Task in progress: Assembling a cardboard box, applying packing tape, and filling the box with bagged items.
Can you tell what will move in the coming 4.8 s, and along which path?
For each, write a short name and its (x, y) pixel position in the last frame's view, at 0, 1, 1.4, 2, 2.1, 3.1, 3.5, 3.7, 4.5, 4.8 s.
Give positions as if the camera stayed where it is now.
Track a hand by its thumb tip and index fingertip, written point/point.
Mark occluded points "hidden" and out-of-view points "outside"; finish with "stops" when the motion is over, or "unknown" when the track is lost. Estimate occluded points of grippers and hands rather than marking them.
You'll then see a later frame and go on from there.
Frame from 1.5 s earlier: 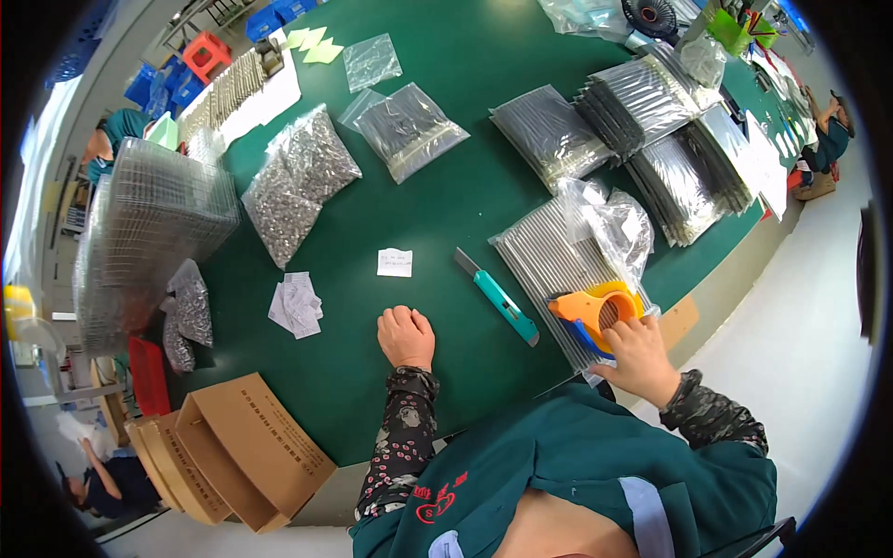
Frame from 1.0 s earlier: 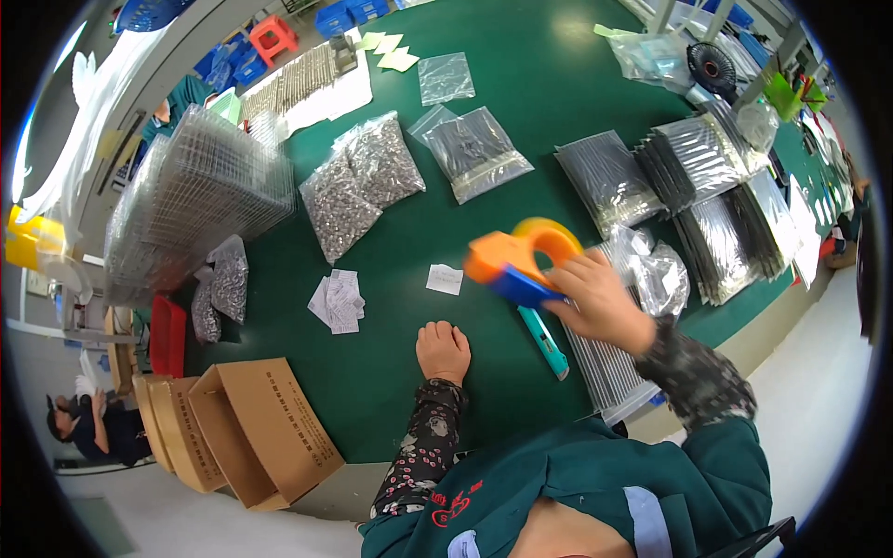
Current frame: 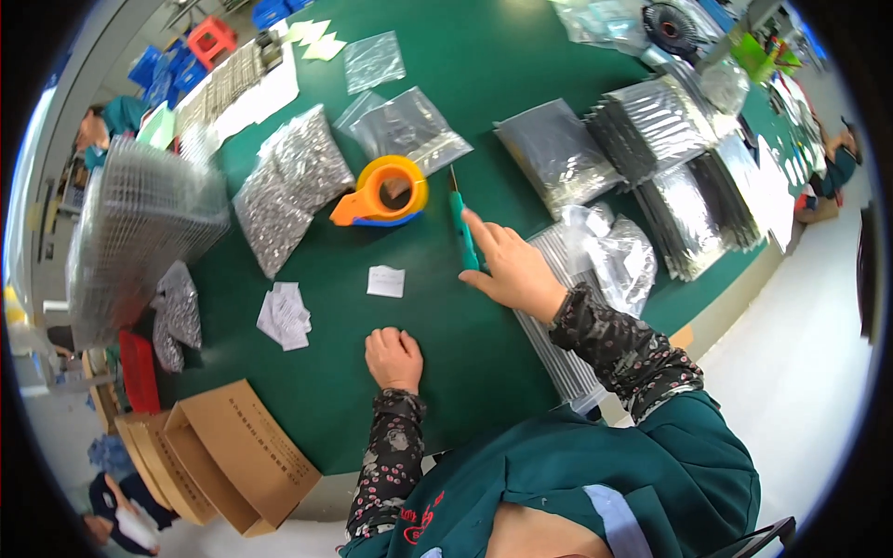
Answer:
teal utility knife: (462, 226) (480, 218) (474, 221) (478, 224) (479, 200) (474, 124) stops
clear bag of dark rods: (739, 188) (739, 188) (739, 188) (739, 188) (739, 188) (739, 188) (739, 188) (723, 176) (721, 232) (728, 245)
left hand: (403, 334)/(397, 339) (404, 332)/(397, 337) (414, 330)/(409, 336) (415, 330)/(408, 334) (413, 332)/(407, 338) (393, 330)/(387, 336) (416, 332)/(412, 328) (600, 302)/(600, 289) (727, 263)/(719, 261) (710, 244)/(711, 250)
right hand: (478, 277)/(479, 221) (475, 207)/(489, 185) (474, 200)/(456, 198) (470, 192)/(462, 203) (470, 177)/(468, 176) (620, 334)/(636, 289) (752, 237)/(768, 224) (749, 191)/(760, 192) (750, 248)/(735, 243) (752, 266)/(742, 249)

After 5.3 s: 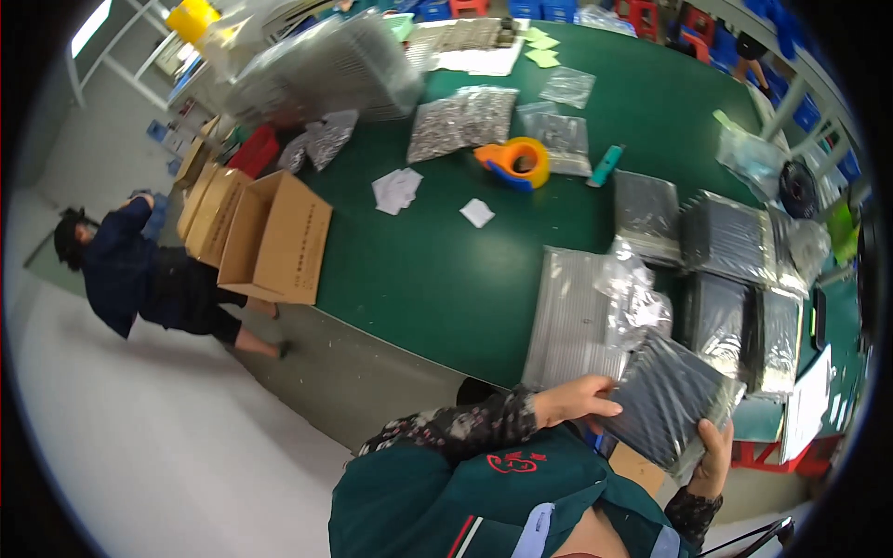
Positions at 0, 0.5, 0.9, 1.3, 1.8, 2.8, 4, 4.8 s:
clear bag of dark rods: (670, 402) (430, 311) (375, 292) (373, 275) (373, 275) (373, 275) (373, 275) (355, 271)
clear bag of dark rods: (776, 339) (776, 339) (776, 339) (776, 339) (776, 339) (758, 367) (454, 314) (432, 311)
left hand: (618, 409)/(619, 401) (413, 360)/(423, 354) (389, 337)/(394, 348) (371, 324)/(372, 328) (681, 312)/(692, 296) (732, 345)/(713, 323) (449, 362)/(456, 364) (388, 320)/(387, 292)
right hand: (702, 424)/(706, 395) (440, 288)/(446, 281) (372, 254)/(377, 236) (507, 296)/(514, 287) (756, 403)/(743, 403) (771, 386)/(756, 395) (463, 274)/(491, 278) (436, 270)/(463, 274)

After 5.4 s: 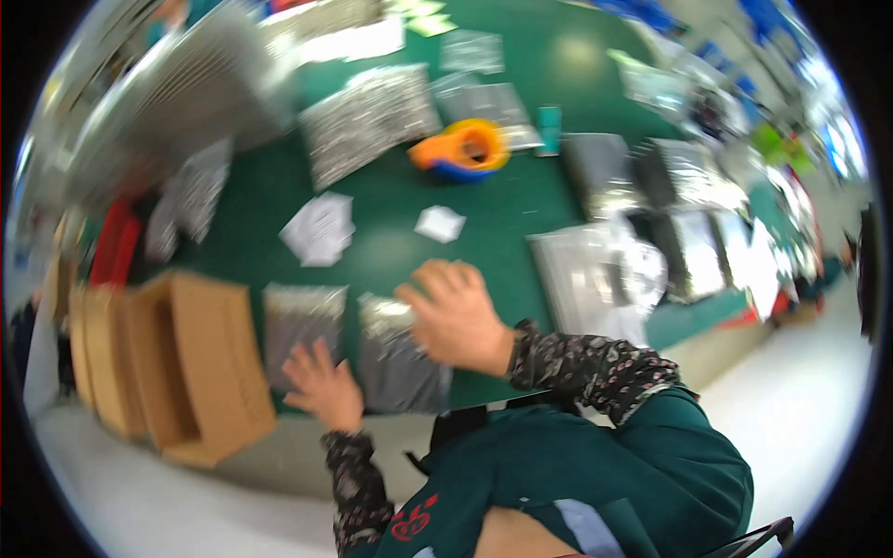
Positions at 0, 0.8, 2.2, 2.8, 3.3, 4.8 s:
clear bag of dark rods: (402, 356) (402, 356) (402, 356) (402, 356) (400, 351) (385, 340)
clear bag of dark rods: (733, 248) (733, 248) (625, 333) (503, 349) (497, 348) (477, 345)
left hand: (342, 370)/(315, 346) (691, 264)/(701, 236) (608, 357)/(594, 358) (482, 410)/(471, 395) (445, 362)/(438, 321) (332, 309)/(314, 292)
right hand: (424, 325)/(409, 294) (730, 280)/(718, 290) (661, 302)/(660, 290) (493, 312)/(507, 295) (474, 315)/(497, 300) (456, 314)/(475, 297)

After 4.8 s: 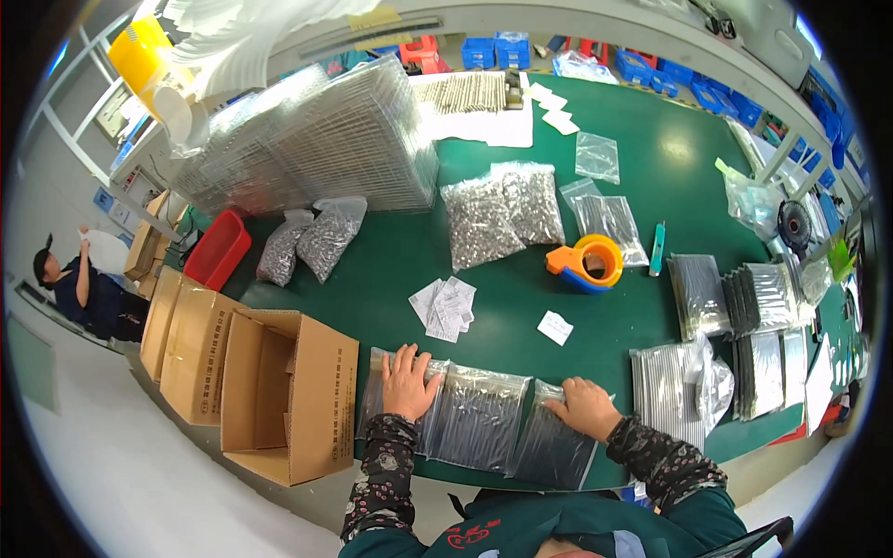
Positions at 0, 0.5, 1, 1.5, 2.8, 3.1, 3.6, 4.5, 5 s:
left hand: (438, 376)/(425, 357) (435, 373)/(422, 354) (489, 384)/(478, 352) (501, 390)/(493, 361) (513, 437)/(504, 416) (497, 422)/(490, 405) (540, 444)/(524, 422) (566, 419)/(547, 400) (740, 282)/(741, 251)
right hand: (549, 406)/(568, 394) (560, 421)/(566, 398) (563, 440)/(569, 401) (560, 441)/(567, 403) (686, 497)/(684, 490) (689, 490)/(690, 485) (665, 496)/(669, 489) (741, 421)/(742, 411) (763, 356)/(749, 346)

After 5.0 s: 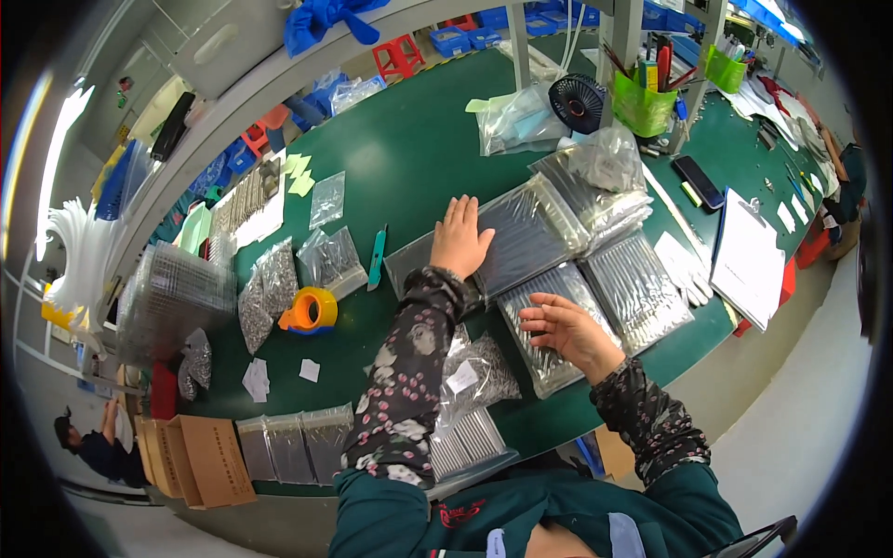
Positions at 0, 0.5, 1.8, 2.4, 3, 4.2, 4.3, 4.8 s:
clear bag of dark rods: (526, 233) (534, 261) (366, 489) (409, 463) (469, 430) (444, 454) (442, 455) (437, 457)
left hand: (488, 232)/(470, 200) (503, 259)/(473, 251) (371, 505)/(373, 495) (395, 488)/(394, 468) (251, 490)/(226, 506) (285, 427)/(273, 415) (285, 432)/(272, 419) (319, 423)/(305, 405)
right hand: (544, 307)/(532, 299) (548, 274)/(539, 271) (387, 499)/(390, 476) (440, 474)/(444, 450) (493, 441)/(496, 431) (463, 463)/(473, 445) stops

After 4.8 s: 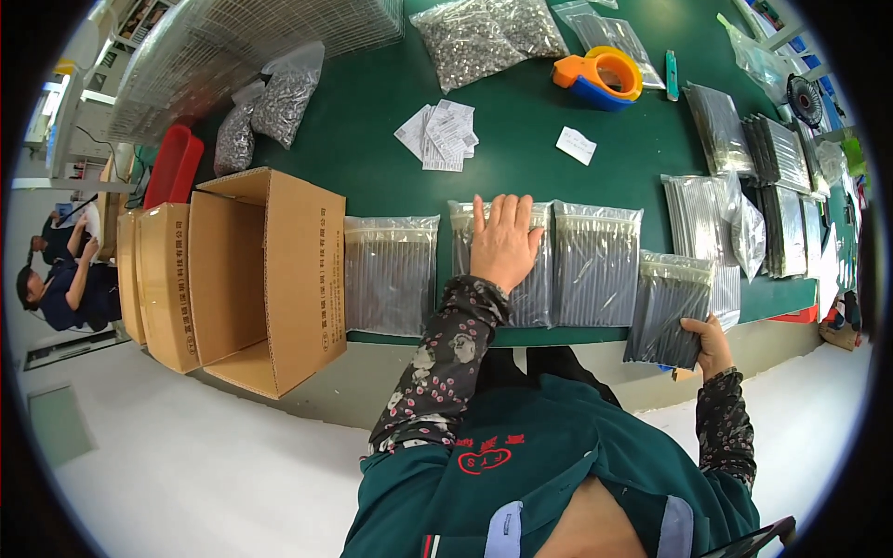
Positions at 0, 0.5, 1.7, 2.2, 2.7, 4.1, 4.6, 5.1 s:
clear bag of dark rods: (596, 265) (596, 265) (570, 272) (573, 295) stops
clear bag of dark rods: (670, 308) (663, 312) (644, 289) (641, 300) (641, 300) (648, 286) (642, 277) (653, 284)
large clear bag of silver rods: (702, 240) (702, 240) (702, 240) (693, 264) (706, 281) (729, 270) stops
left hand: (537, 232)/(524, 200) (577, 250)/(573, 201) (621, 281)/(632, 239) (661, 208)/(645, 168) (685, 224)/(671, 179) (577, 350)/(586, 298) (611, 347)/(630, 299) (519, 323)/(495, 285)
right hand: (684, 323)/(685, 308) (673, 327)/(674, 309) (651, 309)/(668, 308) (708, 311)/(729, 308) (698, 339)/(694, 342) (652, 320)/(675, 292) (644, 287)/(660, 249) (633, 256)/(639, 223)

